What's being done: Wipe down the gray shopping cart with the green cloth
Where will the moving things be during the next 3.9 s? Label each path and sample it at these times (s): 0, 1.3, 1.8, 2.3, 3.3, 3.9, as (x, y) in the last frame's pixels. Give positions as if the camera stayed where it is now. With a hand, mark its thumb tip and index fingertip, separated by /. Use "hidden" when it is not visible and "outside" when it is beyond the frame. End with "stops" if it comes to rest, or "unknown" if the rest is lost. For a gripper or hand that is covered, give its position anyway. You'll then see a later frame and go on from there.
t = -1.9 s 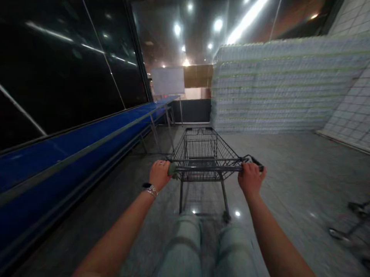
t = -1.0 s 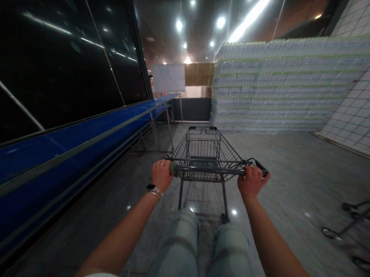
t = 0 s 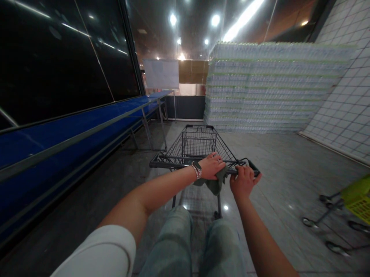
green cloth: (214, 181) hidden (242, 180) (178, 172) (216, 176) (247, 180)
left hand: (218, 177)/(223, 167) (219, 185)/(220, 186) (200, 177)/(199, 176) (183, 162)/(178, 168) (189, 159)/(185, 164) (195, 160)/(189, 168)
right hand: (235, 173)/(235, 168) (216, 171)/(214, 167) (241, 166)/(243, 170) (182, 161)/(186, 165) (197, 162)/(198, 167) (249, 167)/(250, 172)

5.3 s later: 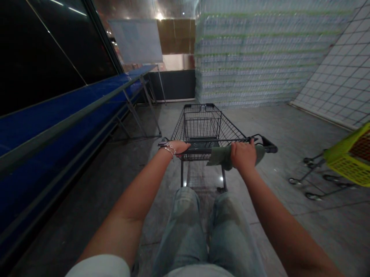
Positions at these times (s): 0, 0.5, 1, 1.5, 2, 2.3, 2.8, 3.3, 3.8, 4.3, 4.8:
gray shopping cart: (202, 132) (202, 130) (202, 132) (206, 139) (213, 149) (218, 144) (226, 149) (229, 148) (227, 148) (227, 148) (223, 146)
green cloth: (227, 156) (189, 152) (215, 157) (187, 164) (182, 181) (206, 186) (197, 180) (233, 178) (210, 179) (185, 177) (189, 184)
left hand: (191, 146)/(184, 154) (182, 137)/(179, 144) (183, 139)/(177, 148) (160, 129)/(156, 131) (176, 140)/(173, 146) (177, 135)/(174, 140) (176, 134)/(174, 128) (184, 137)/(178, 132) (180, 137)/(176, 132) stops
right hand: (232, 144)/(232, 147) (186, 150)/(191, 148) (227, 153)/(232, 151) (205, 173)/(202, 163) (197, 195)/(193, 189) (242, 167)/(236, 171) (168, 197)/(167, 187) (248, 176)/(244, 174) (215, 175)/(210, 177) (173, 191)/(169, 185) (188, 190)/(184, 188)

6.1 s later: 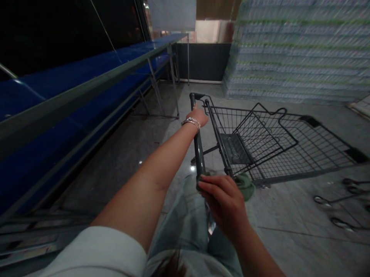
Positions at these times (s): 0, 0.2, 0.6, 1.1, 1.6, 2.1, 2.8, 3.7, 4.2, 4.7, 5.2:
gray shopping cart: (259, 143) (260, 144) (258, 144) (257, 146) (260, 146) (258, 147) (256, 147) (257, 149) (241, 145) (225, 143) (225, 142)
green cloth: (242, 187) (219, 197) (246, 186) (310, 191) (245, 182) (243, 184) (284, 172) (276, 181) (237, 171) (232, 168) (251, 178)
right hand: (205, 190)/(199, 185) (225, 192)/(217, 187) (212, 192)/(202, 188) (320, 181)/(327, 175) (249, 181)/(245, 175) (238, 170)/(241, 177) (289, 160)/(279, 171) (283, 164)/(280, 170) (235, 153)/(237, 160) (236, 155)/(238, 161) (252, 157)/(254, 167)

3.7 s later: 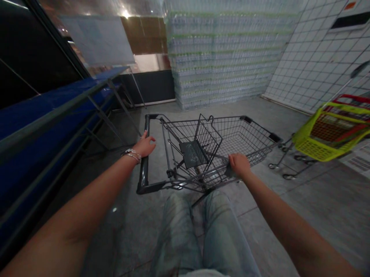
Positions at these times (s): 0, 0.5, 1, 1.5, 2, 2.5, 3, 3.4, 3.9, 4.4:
gray shopping cart: (209, 150) (194, 153) (184, 155) (183, 154) (184, 157) (188, 156) stops
green cloth: (230, 169) (200, 176) (196, 174) (213, 176) (165, 184) (241, 171) (202, 181) (225, 176) (237, 179) (229, 177)
right hand: (228, 155)/(230, 160) (192, 161)/(198, 166) (194, 162)/(200, 166) (206, 158)/(213, 166) (164, 178)/(163, 172) (241, 173)/(237, 170) (198, 177)/(195, 173) (228, 178)/(228, 172) (234, 177)/(235, 175) (232, 180)/(228, 173)

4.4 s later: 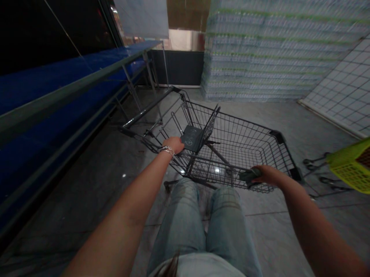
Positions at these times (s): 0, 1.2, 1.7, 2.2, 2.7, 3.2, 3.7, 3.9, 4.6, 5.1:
green cloth: (250, 177) (248, 176) (247, 178) (203, 165) (249, 177) (247, 177) (223, 173) (227, 169) (244, 168) (193, 168)
right hand: (253, 181)/(250, 173) (258, 179)/(257, 176) (249, 177)/(247, 175) (200, 162)/(201, 160) (258, 179)/(256, 176) (250, 176)/(248, 173) (219, 165)/(222, 161) (226, 167)/(226, 163) (254, 158)/(251, 156) (191, 152)/(194, 154)

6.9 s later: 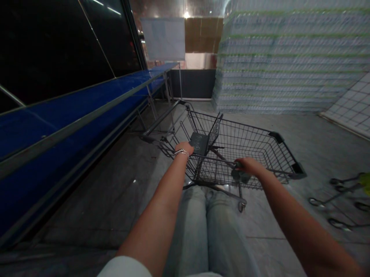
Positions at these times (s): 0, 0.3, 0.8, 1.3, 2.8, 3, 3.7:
green cloth: (240, 172) (207, 169) (227, 171) hidden (209, 164) (225, 167) hidden
right hand: (237, 168)/(235, 165) (201, 161)/(199, 156) (226, 168)/(227, 165) unknown

